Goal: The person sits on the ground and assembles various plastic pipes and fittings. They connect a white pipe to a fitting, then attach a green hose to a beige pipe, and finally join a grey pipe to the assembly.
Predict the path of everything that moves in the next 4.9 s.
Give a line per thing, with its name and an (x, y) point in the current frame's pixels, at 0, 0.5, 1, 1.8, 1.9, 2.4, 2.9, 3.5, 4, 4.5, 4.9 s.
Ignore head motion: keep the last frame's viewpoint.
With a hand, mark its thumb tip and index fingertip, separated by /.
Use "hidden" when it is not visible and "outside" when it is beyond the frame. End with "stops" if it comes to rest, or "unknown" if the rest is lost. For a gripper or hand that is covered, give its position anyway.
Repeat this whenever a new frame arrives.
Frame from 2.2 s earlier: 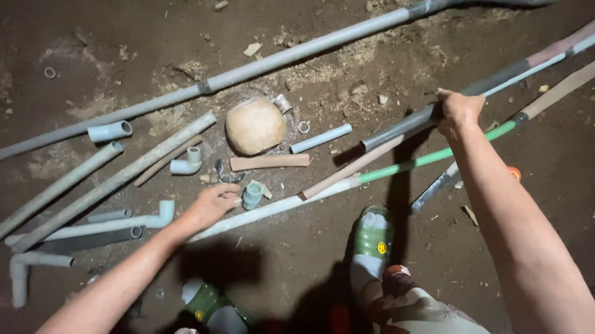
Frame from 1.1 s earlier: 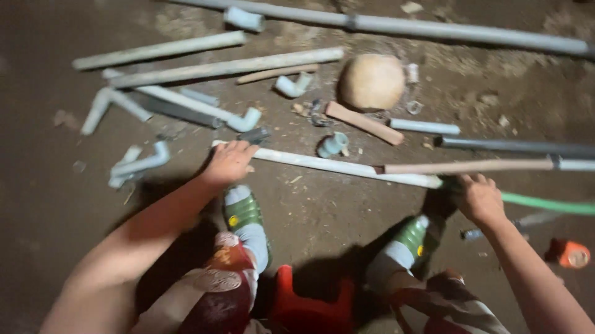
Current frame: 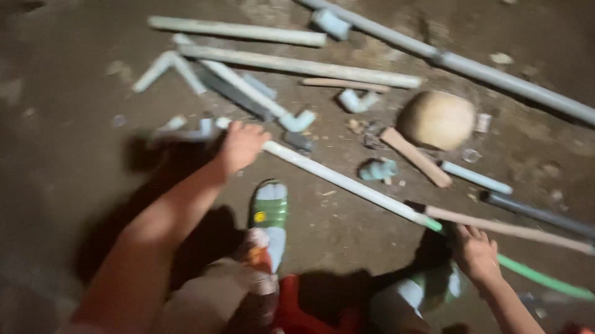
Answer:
long joined white, green, beige and grey pipe: (562, 287) outside outside (593, 281) (592, 281) (537, 254) (560, 241) (438, 232) (443, 217) (454, 229) (464, 219)
left hand: (259, 143)/(264, 143) (243, 139)/(246, 129) (231, 135)/(231, 126) (262, 151)/(250, 135) (261, 154)/(250, 135) (219, 123)/(197, 109) (233, 128)/(226, 112) (308, 167)/(295, 157) (315, 153)/(297, 135) (305, 153)/(294, 131) (303, 158)/(292, 137)
right hand: (456, 248)/(454, 226) (479, 239)/(468, 218) (470, 234)/(463, 218) (439, 219)/(454, 222) (440, 217)/(452, 222) (475, 236)/(483, 241) (493, 220)/(498, 223) (435, 226)/(442, 227) (437, 210)/(437, 210) (451, 228)/(460, 229) (454, 221)/(461, 218)

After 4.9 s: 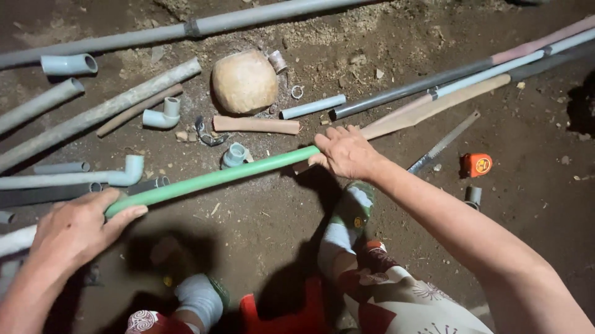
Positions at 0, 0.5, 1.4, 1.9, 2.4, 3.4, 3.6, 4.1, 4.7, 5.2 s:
long joined white, green, beige and grey pipe: (339, 142) (326, 178) (301, 180) (260, 188) (180, 213) (196, 200) (192, 200) (165, 208) (89, 226) (64, 239)
left hand: (139, 215)/(120, 200) (160, 237)/(151, 233) (136, 227)/(127, 216) (52, 254)/(55, 251) (22, 263)/(21, 244) (105, 239)/(88, 226) (104, 241)/(90, 224) (132, 234)/(122, 215) (78, 215)/(66, 211) (190, 205)/(180, 188)
right hand: (311, 162)/(325, 150) (361, 144)/(353, 130) (386, 143)/(382, 130) (377, 138)/(374, 133) (356, 172)/(347, 156) (354, 173)/(341, 158) (353, 172)/(346, 163) (332, 178)/(322, 167) (340, 171)/(339, 159) (322, 180)/(325, 169)

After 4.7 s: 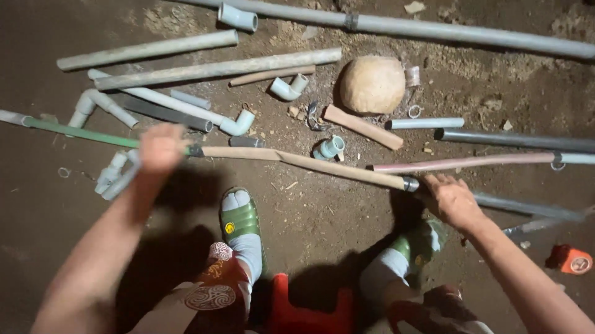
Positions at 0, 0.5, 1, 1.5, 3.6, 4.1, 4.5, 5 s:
long joined white, green, beige and grey pipe: (195, 150) (176, 152) (171, 161) (171, 127) (244, 198) (149, 120) (224, 120) (160, 121)
left hand: (186, 139)/(180, 131) (270, 169)/(270, 151) (264, 171)/(265, 164) (272, 140)/(283, 120) (277, 238)/(271, 191) (181, 145)/(182, 112) (264, 151)/(263, 111) (340, 173)/(321, 133)
right hand: (423, 198)/(424, 186) (406, 198)/(413, 189) (406, 200)/(409, 185) (436, 169)/(452, 170) unknown

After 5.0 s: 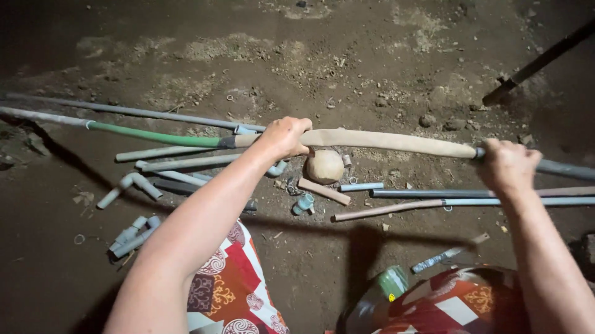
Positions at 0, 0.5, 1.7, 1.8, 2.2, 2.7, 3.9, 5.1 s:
left hand: (310, 155)/(301, 135) (317, 159)/(319, 139) (361, 156)/(361, 142) (354, 157)/(356, 139) (347, 159)/(347, 140) (348, 157)/(344, 147) (334, 156)/(335, 136) (333, 162)/(333, 146)
right hand: (468, 158)/(482, 156) (387, 169)/(391, 144) (378, 156)/(388, 151) (376, 156)/(385, 150) (363, 159)/(367, 137) (361, 152)/(373, 148) (355, 151)/(358, 140) (361, 156)/(370, 152)

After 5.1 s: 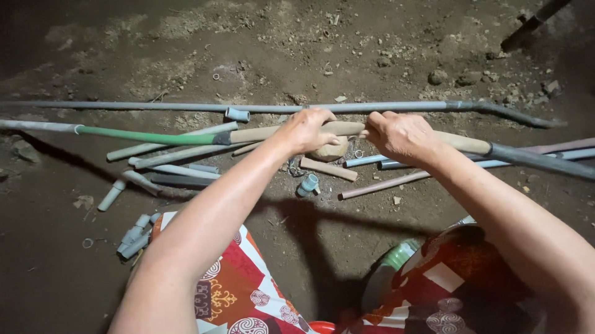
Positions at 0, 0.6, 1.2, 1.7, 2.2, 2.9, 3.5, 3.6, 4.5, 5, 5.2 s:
long joined white, green, beige and grey pipe: (222, 138) (228, 138) (229, 144) (232, 140) (235, 142) (236, 146) (240, 144) (238, 145) (250, 146) (254, 145) (255, 144)
left hand: (335, 141)/(334, 123) (337, 139)/(336, 122) (341, 138)/(337, 127) (338, 146)/(336, 130) (339, 141)/(336, 131) (330, 157)/(326, 138) (336, 147)/(332, 136) (334, 141)/(330, 134) (331, 148)/(324, 134) (322, 155)/(320, 137) (322, 149)/(321, 135)
right hand: (367, 133)/(377, 128) (359, 135)/(368, 125) (361, 134)/(375, 133) (363, 140)/(373, 135) (360, 138)/(372, 133) (362, 146)/(375, 141) (370, 142)/(374, 139) (375, 140)/(375, 139) (373, 136)/(382, 131) (375, 140)/(383, 136) (378, 140)/(385, 136)

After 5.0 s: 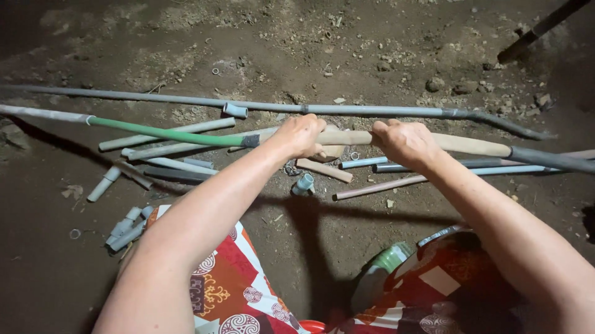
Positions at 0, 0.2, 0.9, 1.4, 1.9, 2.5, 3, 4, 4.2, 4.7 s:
left hand: (319, 155)/(318, 137) (319, 148)/(318, 135) (329, 161)/(326, 139) (339, 148)/(334, 137) (323, 161)/(320, 140) (329, 160)/(326, 142) (318, 160)/(319, 142) (309, 150)/(306, 134) (321, 161)/(319, 140) (331, 155)/(328, 138)
right hand: (372, 142)/(381, 138) (375, 142)/(382, 139) (353, 157)/(355, 139) (360, 146)/(366, 139) (355, 156)/(356, 140) (355, 152)/(362, 147) (352, 155)/(357, 145) (348, 147)/(359, 141) (349, 151)/(358, 146) (346, 149)/(357, 146)

